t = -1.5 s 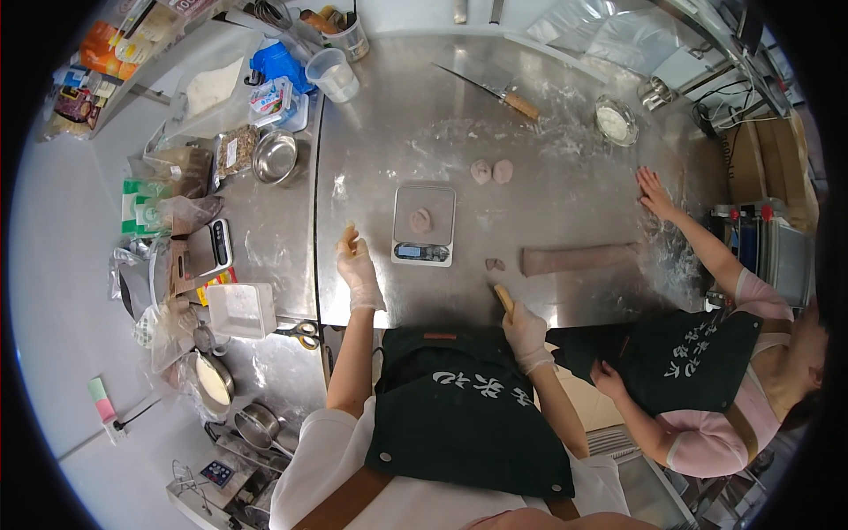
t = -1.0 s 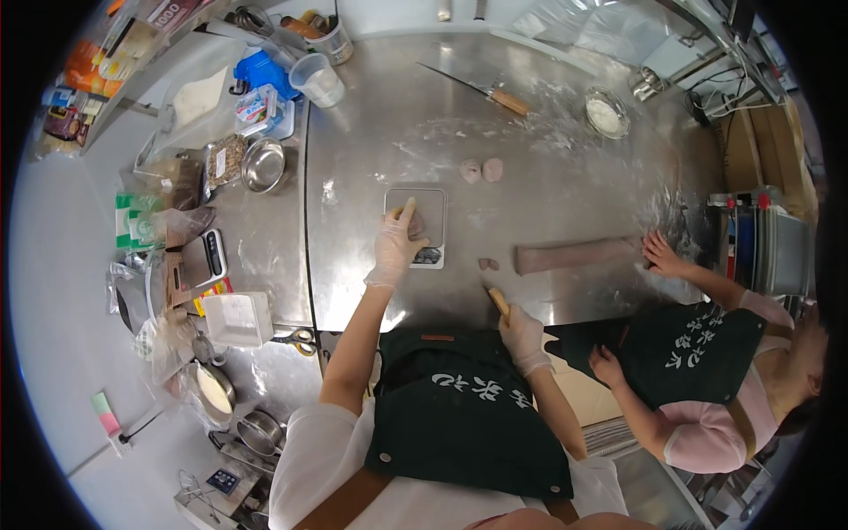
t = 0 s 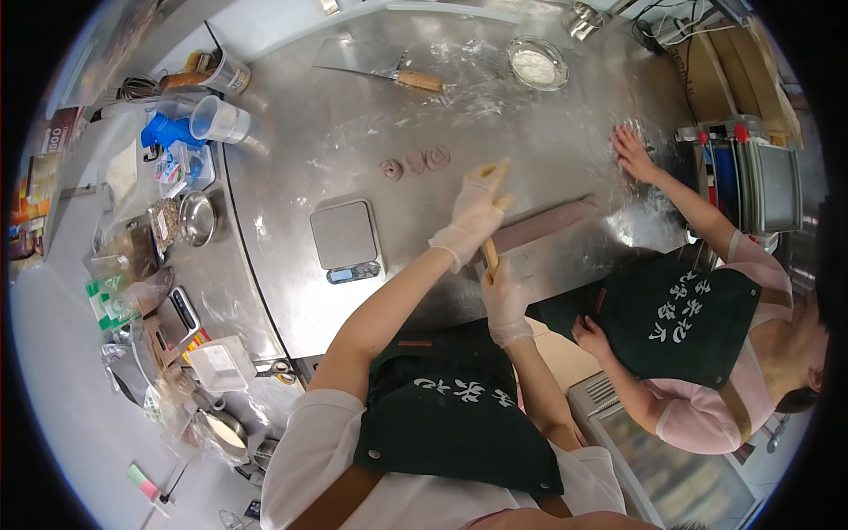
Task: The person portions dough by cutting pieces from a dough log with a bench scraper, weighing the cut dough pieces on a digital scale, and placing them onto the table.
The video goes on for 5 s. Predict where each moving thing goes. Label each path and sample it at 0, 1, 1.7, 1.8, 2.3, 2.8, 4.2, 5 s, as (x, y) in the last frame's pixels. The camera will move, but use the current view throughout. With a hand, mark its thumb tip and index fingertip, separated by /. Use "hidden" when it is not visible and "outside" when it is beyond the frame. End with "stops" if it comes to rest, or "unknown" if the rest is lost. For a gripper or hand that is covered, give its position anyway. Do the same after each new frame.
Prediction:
bench scraper with wooden handle: (488, 253) (522, 256) (474, 277) (469, 273) (474, 257) (475, 260) stops
round purple dough piece: hidden (454, 250) (344, 235) stops
small dough scrap: hidden hidden (430, 257) (432, 257) (427, 252) (352, 238) hidden hidden
left hand: (509, 200)/(502, 161) (460, 264)/(453, 233) (427, 270)/(422, 245) (436, 266)/(434, 248) (433, 261)/(434, 254) (365, 246)/(356, 239) (346, 241)/(343, 230) (355, 236)/(352, 233)
right hand: (489, 268)/(495, 271) (521, 271)/(528, 262) (477, 290)/(485, 287) (473, 286)/(480, 284) (475, 273)/(483, 267) (475, 274)/(484, 267) (468, 282)/(477, 277) (473, 280)/(482, 271)

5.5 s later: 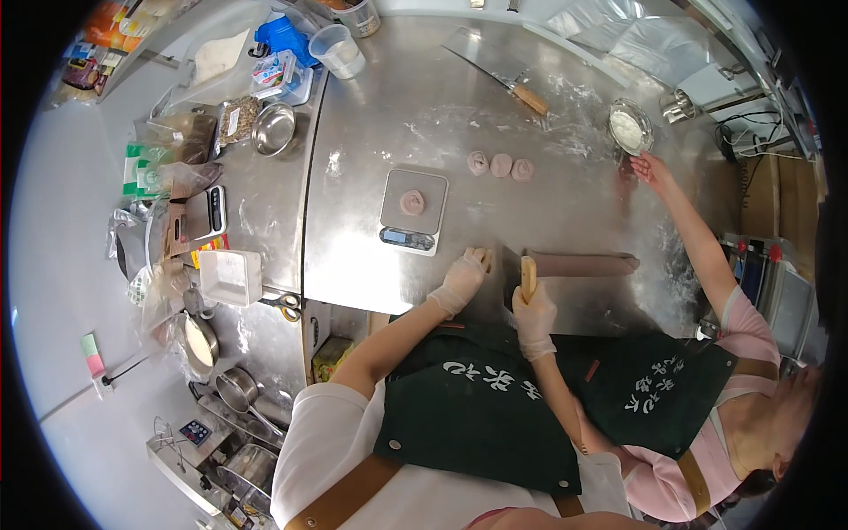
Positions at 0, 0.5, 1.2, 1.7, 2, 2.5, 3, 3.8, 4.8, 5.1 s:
bench scraper with wooden handle: (521, 277) (528, 275) (534, 281) (560, 290) (549, 270) (532, 276) (557, 292) (524, 286) (521, 281) (519, 282)
round purple dough piece: (412, 203) (412, 203) (412, 197) (542, 179) stops
round purple dough piece: hidden hidden hidden hidden hidden hidden (520, 257) (409, 203) stops
left hand: (484, 271)/(486, 260) (440, 236)/(438, 234) (417, 210)/(414, 183) (532, 191)/(550, 166) (580, 231)/(592, 198) (575, 242)/(583, 218) (520, 269)/(524, 251) (470, 256)/(473, 238) (424, 219)/(423, 211) (412, 211)/(418, 197)
right hand: (518, 287)/(528, 287) (525, 287)/(534, 287) (527, 292)/(535, 295) (555, 299)/(561, 306) (543, 283)/(549, 284) (530, 279)/(536, 282) (553, 298)/(561, 303) (517, 298)/(526, 301) (516, 295)/(525, 295) (516, 293)/(524, 293)

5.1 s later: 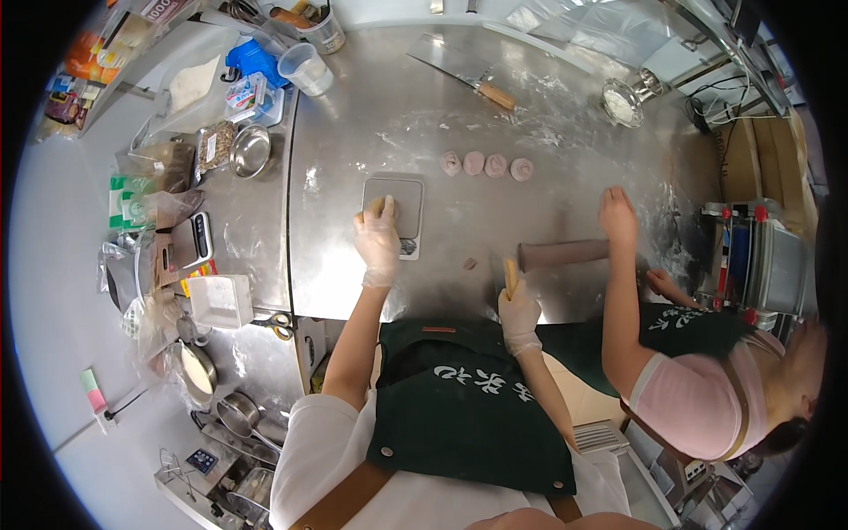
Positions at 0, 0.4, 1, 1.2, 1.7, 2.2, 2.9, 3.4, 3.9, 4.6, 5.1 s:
bench scraper with wooden handle: (507, 277) (480, 273) (514, 275) (515, 276) (510, 275) (510, 274) (509, 274) (507, 278) (545, 256) (543, 256) (523, 270)
round purple dough piece: (388, 209) (388, 209) (388, 209) (388, 209) (388, 209) (388, 209) (388, 209) (443, 198) (455, 191) stops
round purple dough piece: hidden hidden hidden hidden hidden hidden hidden hidden hidden (522, 250) (395, 206)
left hand: (394, 216)/(398, 202) (470, 270)/(465, 240) (478, 263)/(478, 253) (471, 261)/(471, 251) (387, 215)/(386, 202) (337, 239)/(325, 225) (370, 222)/(347, 199) (441, 211)/(436, 168) (496, 229)/(491, 191) (519, 267)/(521, 246) (402, 213)/(384, 190)
right hand: (506, 289)/(514, 288) (485, 288)/(492, 289) (513, 287)/(521, 286) (511, 287)/(521, 288) (507, 286)/(516, 282) (508, 289)/(518, 270) (510, 287)/(517, 284) (504, 291)/(513, 288) (545, 271)/(551, 271) (545, 269)/(548, 269) (521, 279)/(529, 278)

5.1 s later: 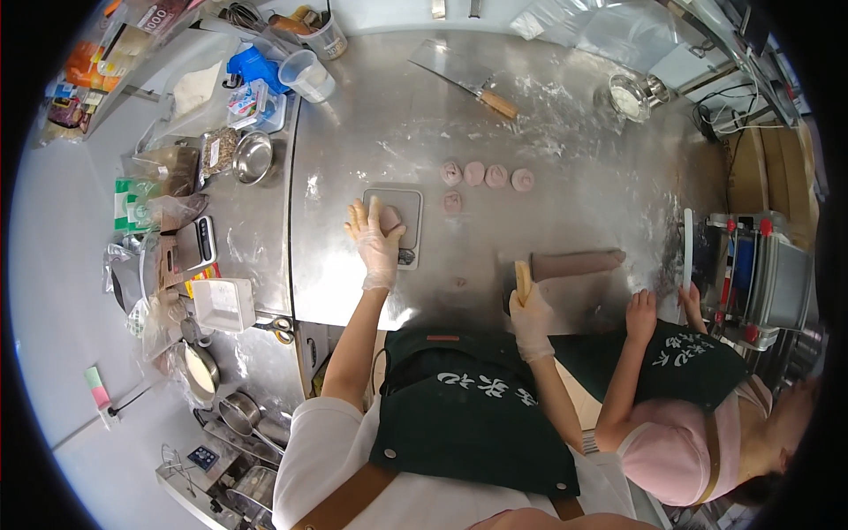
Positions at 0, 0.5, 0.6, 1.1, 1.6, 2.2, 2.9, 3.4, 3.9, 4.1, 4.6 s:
bench scraper with wooden handle: (518, 280) (501, 276) (500, 277) (500, 277) (495, 278) (503, 288) (504, 289) (563, 312) (579, 304) (569, 278) (560, 266)
purple dough log: (578, 264) (578, 264) (578, 264) (578, 264) (578, 264) (578, 264) (578, 264) (575, 261) (523, 270) (505, 273) (490, 274)
small dough scrap: (460, 282) (464, 269) (464, 270) (466, 267) (382, 216) hidden hidden hidden hidden hidden hidden
left hand: (396, 224)/(377, 201) (470, 274)/(470, 266) (469, 274)/(469, 265) (470, 273)/(471, 262) (383, 225)/(380, 218) (332, 255)/(321, 242) (341, 245)/(329, 232) (537, 279)/(549, 245) (485, 291)/(499, 258) (474, 290)/(482, 250) (535, 264)/(534, 249)
right hand: (516, 290)/(524, 287) (500, 292)/(509, 289) (499, 292)/(508, 290) (498, 292)/(508, 290) (494, 291)/(503, 290) (502, 302)/(511, 301) (504, 302)/(513, 302) (556, 324)/(564, 327) (574, 314)/(581, 313) (566, 292)/(574, 289) (561, 280)/(566, 282)

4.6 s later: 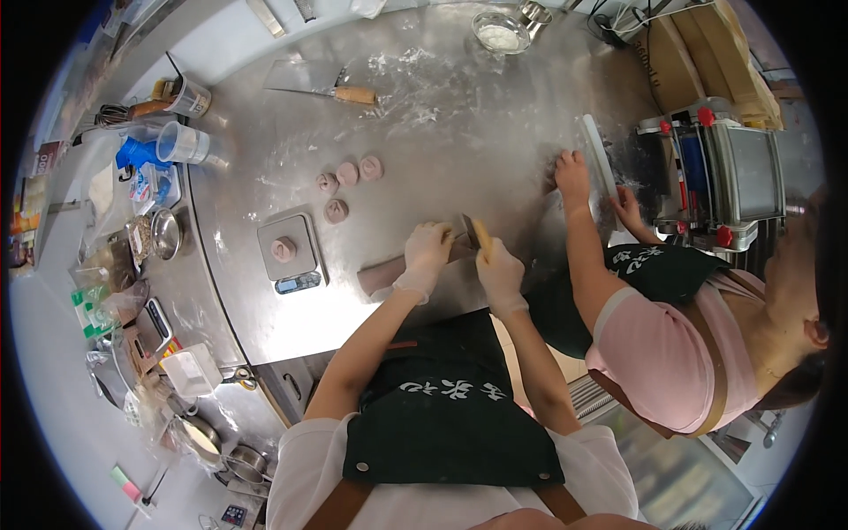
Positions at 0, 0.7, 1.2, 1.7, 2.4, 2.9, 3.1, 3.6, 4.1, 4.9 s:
bench scraper with wooden handle: (477, 236) (404, 287) (361, 306) (390, 297) (413, 300) (406, 302) (407, 300) (415, 299) (440, 291) (391, 291)
round purple dough piece: (284, 249) (284, 249) (284, 249) (284, 249) (284, 249) (284, 249) (284, 249) (291, 247) (397, 159) (395, 161)
left hand: (452, 241)/(447, 226) (353, 297)/(350, 295) (355, 300)/(350, 299) (360, 298)/(356, 291) (270, 268)/(258, 261) (248, 284)/(244, 280) (254, 276)/(247, 270) (302, 248)/(284, 220) (403, 171)/(408, 139) (418, 237)/(419, 205)
right hand: (482, 250)/(489, 250) (410, 300)/(418, 291) (376, 315)/(378, 312) (394, 306)/(400, 300) (416, 311)/(424, 307) (408, 312)/(419, 308) (411, 312)/(420, 308) (416, 309)/(425, 303) (439, 299)/(448, 297) (388, 294)/(396, 295)

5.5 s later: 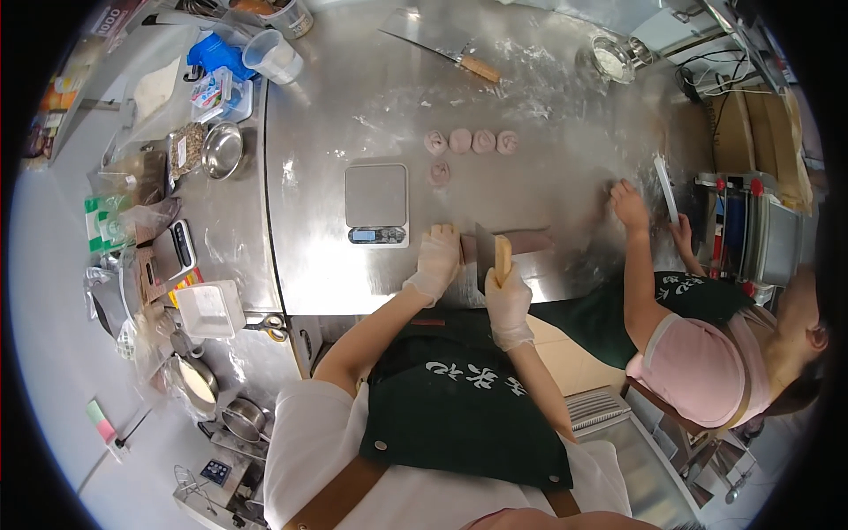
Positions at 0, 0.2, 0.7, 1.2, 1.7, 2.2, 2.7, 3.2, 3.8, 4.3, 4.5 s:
bench scraper with wooden handle: (494, 257) (510, 262) (471, 266) (466, 259) (458, 268) (445, 268) (478, 274) (486, 274) (492, 272) stops
round purple dough piece: (448, 242) (409, 211) (376, 196) stops
left hand: (458, 262)/(453, 225) (425, 228)/(413, 210) (430, 273)/(431, 261) (439, 264)/(436, 249) (433, 263)/(428, 245) (433, 262)/(426, 244) (440, 259)/(435, 247) (376, 197)/(373, 187) (332, 203)/(326, 195) (384, 206)/(365, 174) (387, 207)/(369, 169)
right hand: (491, 269)/(500, 268) (507, 273)/(515, 271) (475, 280)/(483, 279) (471, 276)/(479, 273) (467, 282)/(473, 279) (455, 282)/(461, 283) (477, 285)/(488, 286) (485, 283)/(496, 287) (492, 282)/(500, 281) (493, 278)/(502, 278) (495, 279)/(506, 277)

